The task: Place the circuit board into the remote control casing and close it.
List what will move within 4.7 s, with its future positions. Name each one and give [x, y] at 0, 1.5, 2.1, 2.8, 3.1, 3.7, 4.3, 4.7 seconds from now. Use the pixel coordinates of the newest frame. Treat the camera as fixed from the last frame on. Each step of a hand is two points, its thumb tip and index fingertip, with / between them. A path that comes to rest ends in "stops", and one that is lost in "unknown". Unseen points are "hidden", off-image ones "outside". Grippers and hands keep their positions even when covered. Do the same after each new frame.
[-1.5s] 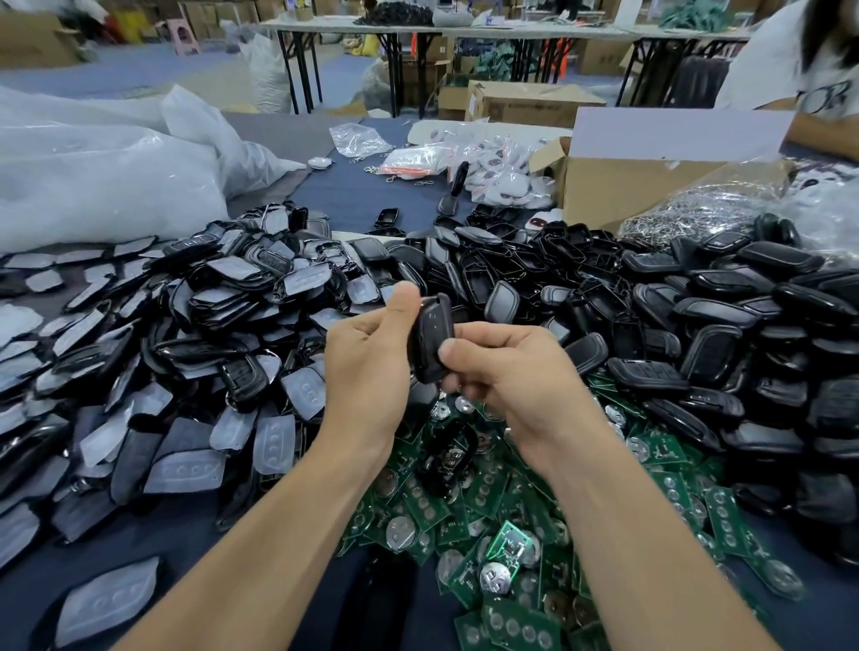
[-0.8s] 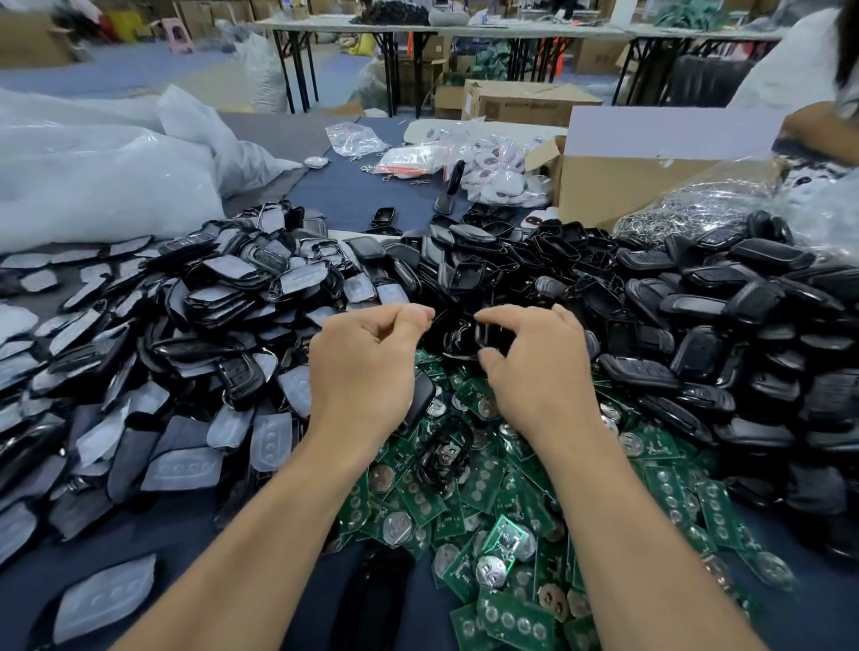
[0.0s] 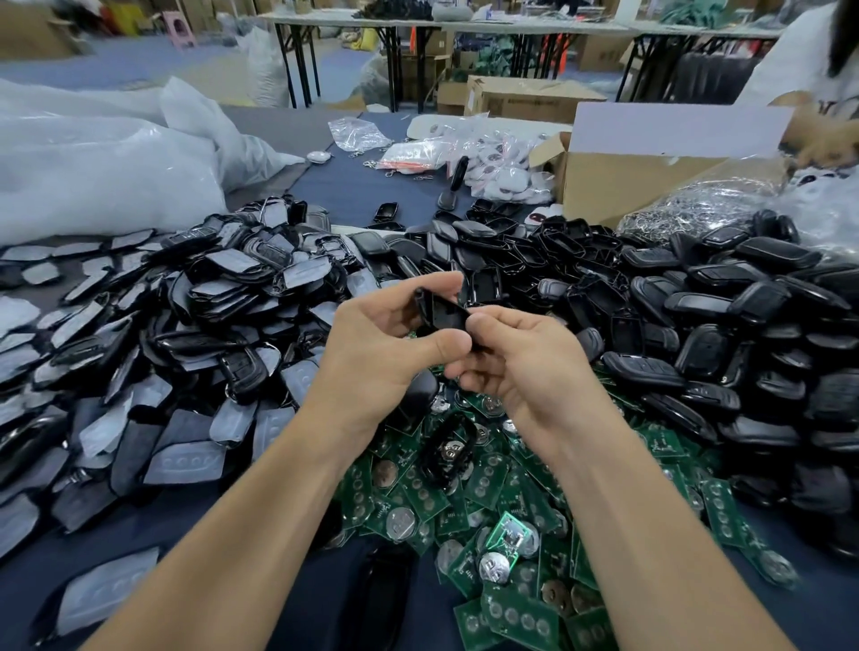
black remote casing half: [443, 314] [450, 319] [466, 349] [457, 325] [467, 318] [435, 306] [433, 324] [440, 336]
green circuit board: hidden [472, 329] [510, 314] [507, 311] [478, 322] [458, 318] [484, 326] [458, 341]
left hand: [473, 348]/[460, 285] [408, 319]/[428, 317] [454, 367]/[467, 301] [434, 324]/[459, 315] [434, 325]/[463, 305] [446, 305]/[463, 301] [422, 325]/[444, 323] [439, 321]/[455, 312]
right hand: [466, 322]/[454, 325] [478, 338]/[483, 320] [523, 320]/[517, 303] [515, 306]/[529, 289] [483, 310]/[499, 299] [466, 326]/[456, 330] [492, 320]/[485, 296] [469, 324]/[454, 306]

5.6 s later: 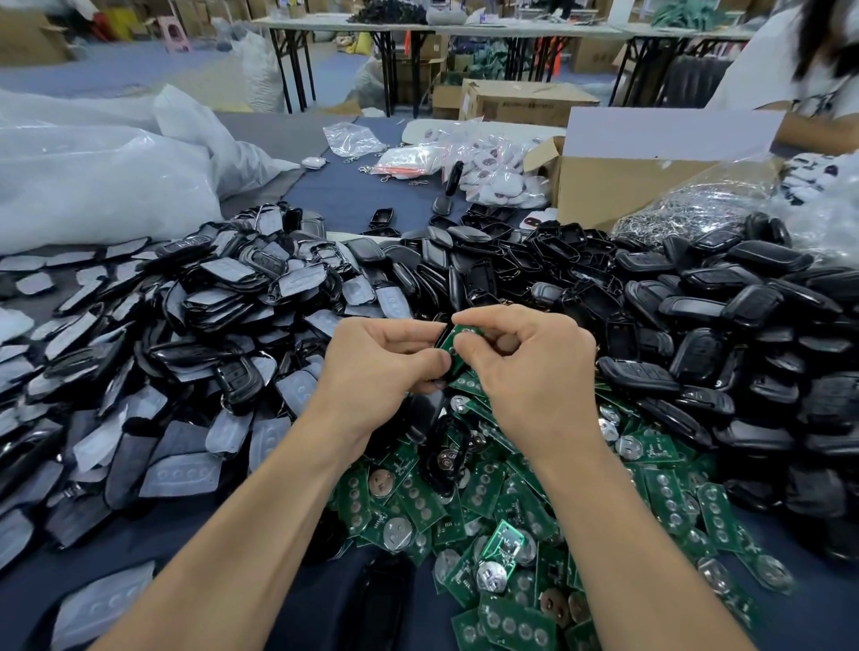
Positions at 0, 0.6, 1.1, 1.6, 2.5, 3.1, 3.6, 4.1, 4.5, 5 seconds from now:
black remote casing half: [448, 341] [464, 339] [436, 327] [254, 280] [352, 309] [387, 343] [390, 326] [388, 323] [414, 335] [422, 336]
green circuit board: [459, 341] [464, 342] [437, 326] [251, 277] [352, 304] [389, 352] [387, 323] [390, 325] [411, 319] hidden
black remote cover with button pad: hidden hidden hidden hidden [435, 313] [434, 330] [427, 330] [441, 317] [426, 332] [428, 334]
left hand: [448, 361]/[460, 332] [457, 360]/[472, 319] [434, 337]/[438, 319] [261, 291]/[234, 259] [357, 317]/[358, 268] [418, 312]/[424, 332] [427, 317]/[426, 318] [381, 308]/[405, 284] [414, 327]/[426, 290] [421, 345]/[425, 297]
right hand: [457, 335]/[452, 316] [467, 337]/[466, 326] [448, 330]/[446, 321] [369, 318]/[352, 317] [429, 330]/[435, 317] [431, 347]/[438, 332] [409, 360]/[436, 323] [436, 333]/[429, 308] [425, 364]/[420, 321] [422, 368]/[420, 317]

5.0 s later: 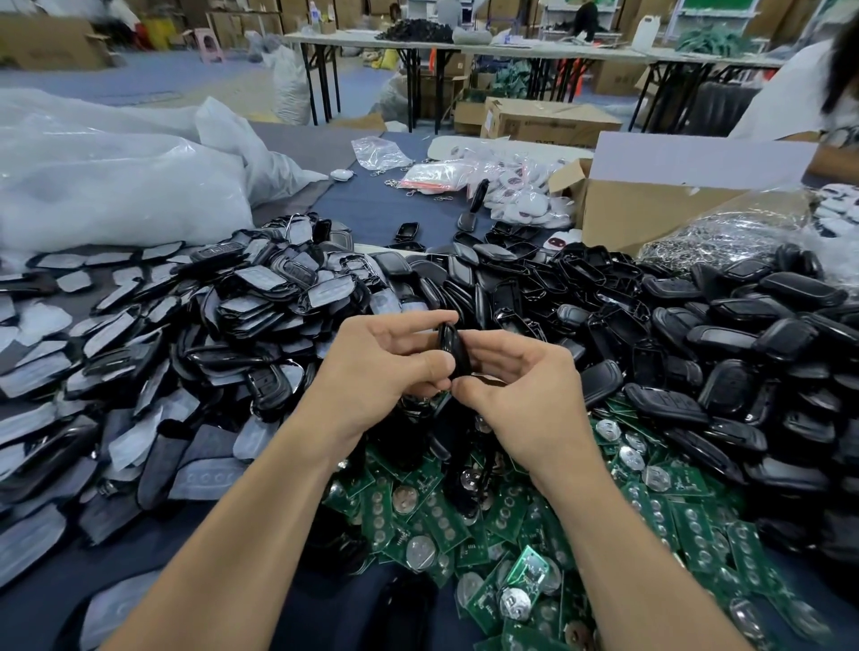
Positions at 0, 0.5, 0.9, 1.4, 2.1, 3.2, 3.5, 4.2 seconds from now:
black remote casing half: [450, 353] [465, 363] [465, 368] [465, 368] [463, 355] [468, 345] stops
black remote cover with button pad: [456, 352] [471, 362] [467, 365] [468, 364] [464, 349] [468, 337] stops
left hand: [448, 362]/[454, 314] [449, 348]/[463, 328] [438, 342]/[457, 329] [450, 337]/[470, 331] [458, 331]/[478, 318] stops
right hand: [448, 385]/[450, 334] [461, 386]/[456, 324] [471, 387]/[454, 333] [471, 385]/[447, 329] [471, 346]/[466, 328] [477, 337]/[478, 317] stops

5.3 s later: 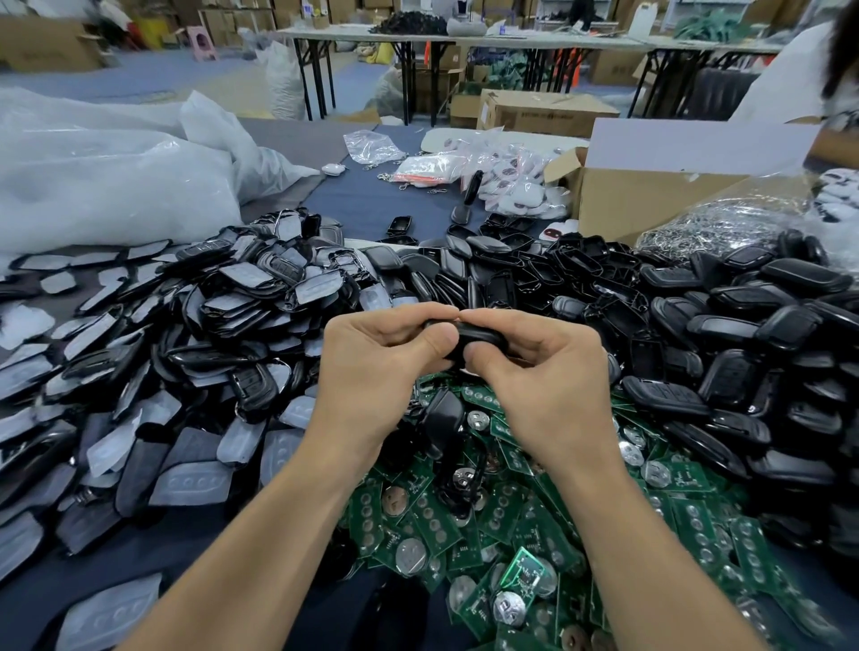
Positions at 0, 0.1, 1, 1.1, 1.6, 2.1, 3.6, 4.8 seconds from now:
black remote casing half: [468, 341] [470, 341] [472, 333] [472, 332] [471, 330] [464, 316] [441, 338] hidden
black remote cover with button pad: [471, 334] [472, 333] [472, 326] [472, 325] [472, 323] [464, 309] [440, 334] hidden
left hand: [454, 327]/[465, 306] [451, 323]/[463, 304] [465, 339]/[468, 310] [463, 339]/[467, 310] [454, 323]/[460, 300] [461, 325]/[472, 303] [470, 323]/[483, 316] [400, 296]/[433, 314]
right hand: [469, 345]/[461, 307] [468, 346]/[462, 306] [467, 343]/[472, 306] [467, 343]/[474, 307] [467, 340]/[472, 306] [464, 340]/[473, 320] [433, 351]/[421, 356] [507, 348]/[519, 332]

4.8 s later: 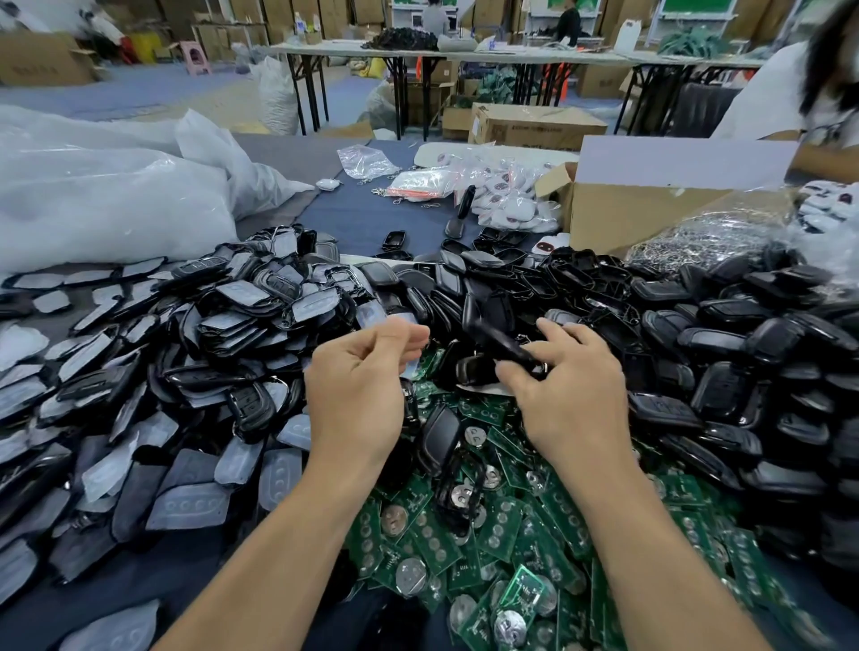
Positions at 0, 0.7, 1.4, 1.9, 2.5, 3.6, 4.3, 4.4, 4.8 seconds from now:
black remote casing half: [505, 346] [471, 361] [425, 342] [445, 347] [449, 343] [446, 355] [455, 365] [463, 364] [372, 300]
green circuit board: hidden hidden [474, 374] [499, 360] [498, 347] [459, 366] [456, 365] [463, 364] [372, 300]
left hand: [395, 315]/[428, 332] [465, 388]/[477, 309] [419, 342]/[442, 349] [446, 362]/[434, 334] [426, 352]/[434, 326] [439, 377]/[456, 343] [442, 376]/[458, 355] [452, 376]/[468, 352] [385, 323]/[388, 306]
right hand: [501, 364]/[513, 347] [489, 326]/[470, 368] [495, 371]/[474, 380] [510, 355]/[492, 328] [501, 354]/[501, 334] [470, 362]/[477, 357] [466, 355]/[483, 348] [471, 356]/[469, 347] [438, 383]/[429, 369]

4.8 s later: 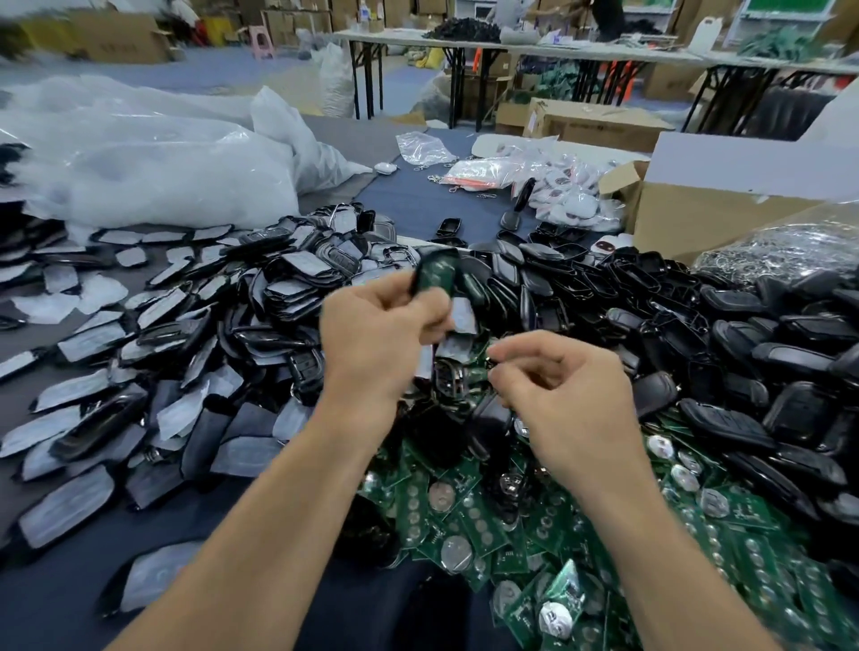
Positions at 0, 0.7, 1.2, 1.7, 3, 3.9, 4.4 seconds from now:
black remote casing half: [435, 278] [331, 262] [451, 318] [444, 325] [485, 332] [515, 357] [500, 338]
green circuit board: [435, 278] [333, 262] [451, 316] [444, 322] hidden hidden hidden
black remote cover with button pad: hidden [427, 370] [507, 327] [496, 339] [495, 331] [521, 356] [503, 332]
left hand: [445, 303]/[452, 285] [344, 277]/[336, 263] [490, 337]/[487, 340] [495, 341]/[487, 343] [484, 334]/[491, 287] [499, 338]/[508, 322] [504, 335]/[514, 306]
right hand: [493, 367]/[486, 352] [423, 372]/[400, 386] [507, 347]/[497, 336] [482, 369]/[495, 308] [485, 364]/[495, 319] [502, 373]/[497, 319] [504, 347]/[503, 322]

